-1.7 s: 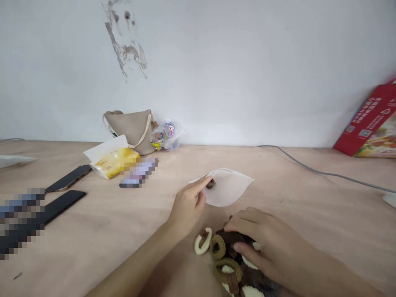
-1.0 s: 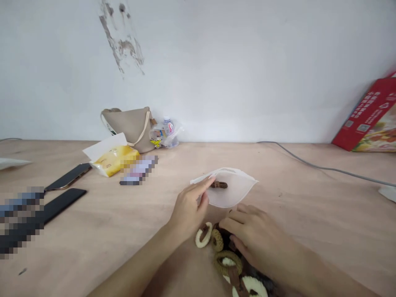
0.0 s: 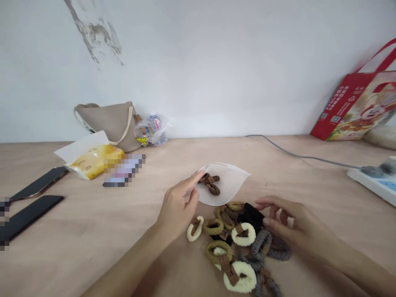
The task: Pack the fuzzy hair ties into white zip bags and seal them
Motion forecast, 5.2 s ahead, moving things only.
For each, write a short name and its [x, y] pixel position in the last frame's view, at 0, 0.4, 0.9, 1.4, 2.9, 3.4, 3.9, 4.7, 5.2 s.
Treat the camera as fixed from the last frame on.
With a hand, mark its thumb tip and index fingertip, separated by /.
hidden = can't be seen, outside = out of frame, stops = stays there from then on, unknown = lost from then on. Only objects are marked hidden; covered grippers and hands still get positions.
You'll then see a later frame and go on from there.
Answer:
white zip bag: [220, 182] [221, 183] [220, 180] [215, 178] [214, 186] [210, 180] [213, 183] [214, 186] [213, 186]
brown hair tie: [231, 214] [231, 214] [233, 207] [234, 201] hidden hidden hidden hidden hidden
olive hair tie: [235, 205] [235, 205] hidden hidden [216, 185] [202, 174] [202, 174] hidden hidden
olive hair tie: [213, 226] [213, 226] [213, 226] [213, 226] [213, 226] [212, 219] [204, 183] hidden hidden
olive hair tie: [225, 218] [225, 218] [225, 218] [225, 218] [225, 218] [220, 217] [215, 217] [205, 184] [205, 184]
olive hair tie: [219, 252] [219, 252] [219, 252] [219, 252] [219, 252] [219, 252] [219, 252] [215, 211] [212, 188]
black hair tie: [254, 211] [262, 200] hidden hidden hidden [262, 202] stops
left hand: [197, 188]/[204, 171] [201, 188]/[206, 171] [200, 187]/[205, 170] [194, 186]/[200, 168] [197, 196]/[204, 170] [191, 190]/[197, 167] [192, 192]/[200, 167] stops
right hand: [266, 216]/[255, 206] [274, 210]/[264, 199] [247, 204]/[232, 207] [242, 205]/[228, 203] [241, 199]/[229, 196] [234, 219]/[223, 223] [224, 229]/[215, 235] [207, 259]/[216, 265] [230, 207]/[222, 213]

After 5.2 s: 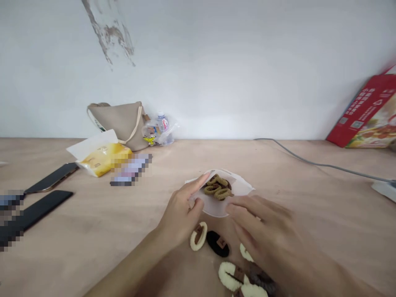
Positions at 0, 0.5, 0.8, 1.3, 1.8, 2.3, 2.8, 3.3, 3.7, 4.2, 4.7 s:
white zip bag: [222, 191] [223, 190] [225, 191] [225, 192] [227, 195] [228, 197] [229, 196] [227, 193] [223, 198] [230, 201] [232, 200]
gray hair tie: [296, 267] [296, 267] [296, 267] [298, 270] [297, 266] [214, 208] [223, 217] [222, 218] [216, 203] stops
gray hair tie: [275, 259] [275, 259] [275, 259] [275, 259] [275, 259] [284, 248] [291, 238] [255, 216] [232, 201] [235, 205] [235, 205]
gray hair tie: [265, 275] [265, 275] [265, 275] [265, 275] [265, 275] [265, 275] [265, 275] [265, 275] [265, 275] [265, 275] [242, 228]
left hand: [199, 198]/[210, 172] [200, 199]/[211, 173] [202, 201]/[212, 174] [202, 201]/[212, 174] [203, 206]/[215, 176] [203, 205]/[214, 175] [205, 206]/[213, 175] [205, 205]/[211, 172] [205, 207]/[211, 173] [207, 210]/[217, 176] [207, 211]/[220, 176]
right hand: [242, 216]/[233, 222] [290, 219]/[276, 212] [284, 222]/[269, 217] [298, 274]/[298, 275] [319, 270]/[300, 258] [263, 218]/[250, 218] [290, 239]/[290, 238] [233, 231]/[230, 238] [251, 208]/[239, 213] unknown

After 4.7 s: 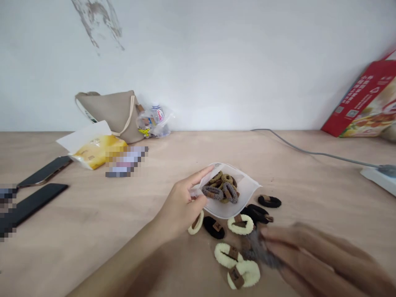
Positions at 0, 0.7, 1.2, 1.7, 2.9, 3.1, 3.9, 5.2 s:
white zip bag: [226, 189] [223, 189] [223, 192] [223, 191] [221, 192] [224, 191] [219, 190] [217, 189]
gray hair tie: [235, 214] [219, 182] hidden hidden hidden hidden hidden hidden
gray hair tie: hidden [251, 199] [224, 193] [224, 193] [224, 193] hidden hidden hidden
cream hair tie: [240, 224] [240, 224] [240, 224] [240, 224] [240, 224] [239, 222] [237, 215] [220, 188]
cream hair tie: [244, 275] [244, 275] hidden hidden [226, 199] [204, 187] stops
left hand: [201, 199]/[214, 167] [200, 199]/[212, 167] [200, 200]/[212, 167] [200, 200]/[211, 167] [201, 205]/[208, 164] [202, 207]/[210, 164] [198, 202]/[207, 163] [193, 195]/[205, 162]

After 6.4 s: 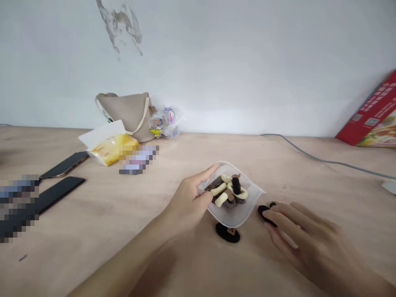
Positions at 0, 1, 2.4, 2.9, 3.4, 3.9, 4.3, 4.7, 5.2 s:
white zip bag: [231, 193] [230, 191] [230, 195] [255, 201] [252, 202] [235, 186] [256, 237] [246, 228] [248, 233]
black hair tie: [274, 205] [280, 208] [231, 179] hidden hidden hidden hidden hidden hidden
black hair tie: [267, 215] [236, 189] hidden hidden hidden hidden hidden hidden hidden
left hand: [209, 197]/[219, 164] [209, 196]/[220, 164] [211, 197]/[223, 164] [224, 188]/[223, 180] [220, 177]/[220, 187] [199, 168]/[200, 174] [252, 267]/[240, 192] [268, 275]/[253, 200] [263, 280]/[247, 206]
right hand: [270, 227]/[259, 221] [291, 212]/[279, 206] [257, 216]/[250, 195] [299, 189]/[293, 181] [291, 178]/[282, 169] [283, 172]/[270, 180] [276, 252]/[265, 216] [242, 243]/[230, 212] [247, 268]/[254, 205]

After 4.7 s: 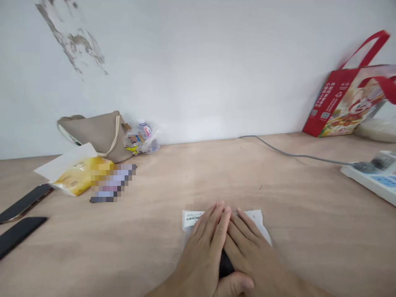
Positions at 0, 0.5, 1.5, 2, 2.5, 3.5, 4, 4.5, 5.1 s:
white zip bag: [225, 243] [230, 247] [219, 240] [218, 227] [232, 218] [225, 212] [218, 183] [213, 162] [227, 186]
left hand: [247, 294]/[227, 213] outside/[227, 216] [292, 290]/[293, 292] [268, 273]/[272, 277] [208, 253]/[212, 259] [194, 218]/[198, 217] [191, 188]/[190, 191] [193, 171]/[195, 169] [200, 193]/[205, 187]
right hand: [225, 260]/[210, 227] [233, 287]/[232, 216] [279, 255]/[272, 220] [256, 219]/[252, 201] [266, 218]/[265, 205] [264, 215]/[256, 216] [253, 185]/[248, 189] [227, 177]/[217, 181] [233, 210]/[217, 217]

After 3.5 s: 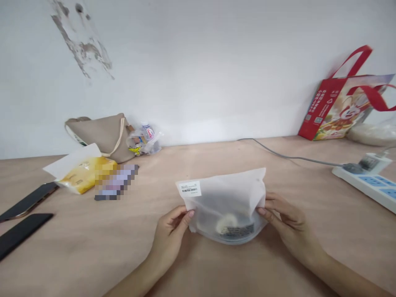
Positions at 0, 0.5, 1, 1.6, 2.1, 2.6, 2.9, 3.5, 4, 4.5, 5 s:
white zip bag: [224, 206] [217, 180] [213, 162] [226, 184] [216, 191] [214, 192] [206, 189] [211, 193] [200, 189] [200, 188] [208, 191]
brown hair tie: hidden hidden hidden hidden [242, 209] [242, 209] [243, 210] [219, 202] [202, 189] stops
olive hair tie: hidden hidden hidden hidden [244, 228] [244, 228] [244, 228] [239, 228] [234, 229] [234, 218] [209, 195]
left hand: [196, 212]/[199, 212] [193, 184]/[192, 188] [194, 170]/[196, 169] [200, 190]/[206, 185] [190, 196]/[192, 193] [196, 201]/[193, 199] [188, 202]/[200, 195] [188, 200]/[199, 182] [177, 197]/[185, 178] [177, 199]/[190, 183] [187, 202]/[196, 183]
right hand: [259, 209]/[253, 210] [250, 182]/[245, 186] [226, 175]/[217, 179] [232, 204]/[217, 211] [249, 196]/[250, 188] [247, 194]/[240, 189] [250, 205]/[242, 183] [237, 214]/[225, 215] [251, 221]/[250, 239] [249, 221]/[233, 224] [231, 219]/[217, 220]

